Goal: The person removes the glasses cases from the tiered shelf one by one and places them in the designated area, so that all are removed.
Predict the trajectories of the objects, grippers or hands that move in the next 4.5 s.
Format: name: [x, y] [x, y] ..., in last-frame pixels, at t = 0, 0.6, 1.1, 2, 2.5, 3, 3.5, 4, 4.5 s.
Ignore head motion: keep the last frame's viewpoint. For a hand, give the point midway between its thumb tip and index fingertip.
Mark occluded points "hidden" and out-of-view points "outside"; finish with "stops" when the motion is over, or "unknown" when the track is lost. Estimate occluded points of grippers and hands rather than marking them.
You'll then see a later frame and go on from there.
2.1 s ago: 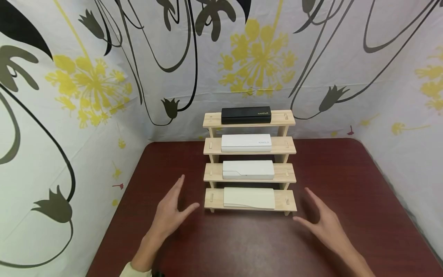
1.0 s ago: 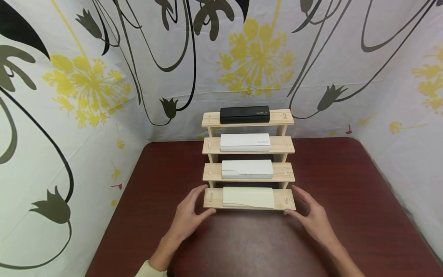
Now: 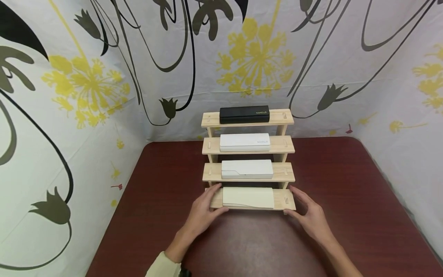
cream glasses case: [248, 197] [248, 197] [248, 197] [249, 198] [248, 200] [238, 195] [222, 190] [208, 184] [197, 180]
left hand: [229, 196] [233, 195] [233, 196] [234, 199] [232, 202] [221, 198] [204, 194] [190, 189] [180, 186]

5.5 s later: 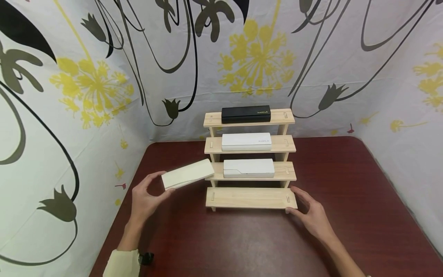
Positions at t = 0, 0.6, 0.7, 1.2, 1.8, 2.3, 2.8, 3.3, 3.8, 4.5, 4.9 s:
cream glasses case: [188, 175] [184, 169] [183, 168] [183, 166] [184, 167] [183, 166] [182, 163] [181, 162] [181, 160] stops
left hand: [173, 181] [170, 176] [169, 175] [169, 173] [173, 173] [172, 170] [170, 166] [171, 166] [171, 164] [169, 161] [168, 161]

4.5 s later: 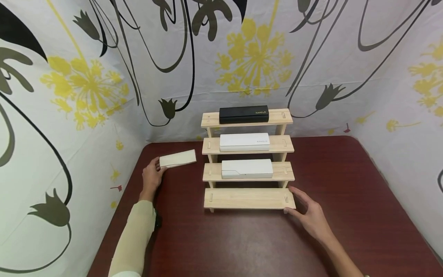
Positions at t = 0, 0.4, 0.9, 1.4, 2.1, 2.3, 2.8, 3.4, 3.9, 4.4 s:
left hand: [166, 162] [165, 162] [163, 161] [162, 161] [164, 158] [167, 156] [176, 156] [192, 158] [204, 162] [214, 165]
right hand: [290, 198] [290, 198] [290, 198] [291, 198] [290, 196] [290, 195] [293, 190] [291, 180] [290, 174] [289, 172]

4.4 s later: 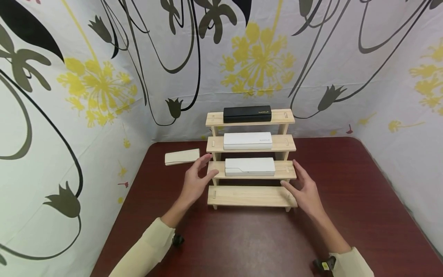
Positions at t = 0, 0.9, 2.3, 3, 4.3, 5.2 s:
left hand: [218, 163] [228, 164] [232, 165] [233, 165] stops

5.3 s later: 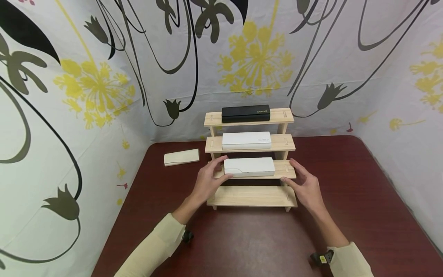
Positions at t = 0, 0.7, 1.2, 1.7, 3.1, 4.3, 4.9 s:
white glasses case with seam: [249, 166] [246, 167] [242, 169] [237, 169] [209, 170] [196, 170] [192, 171]
left hand: [235, 166] [231, 166] [227, 168] [222, 168] [193, 172] [181, 174] [177, 175]

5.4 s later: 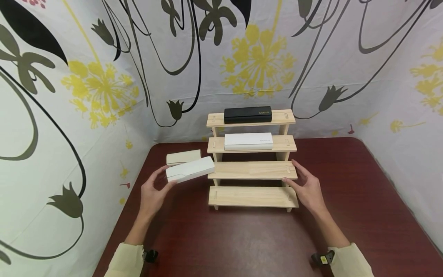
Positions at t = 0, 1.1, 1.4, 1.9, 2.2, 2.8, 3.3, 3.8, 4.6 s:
white glasses case with seam: [190, 170] [183, 173] [184, 176] [184, 176] [184, 176] [183, 175] [182, 173] stops

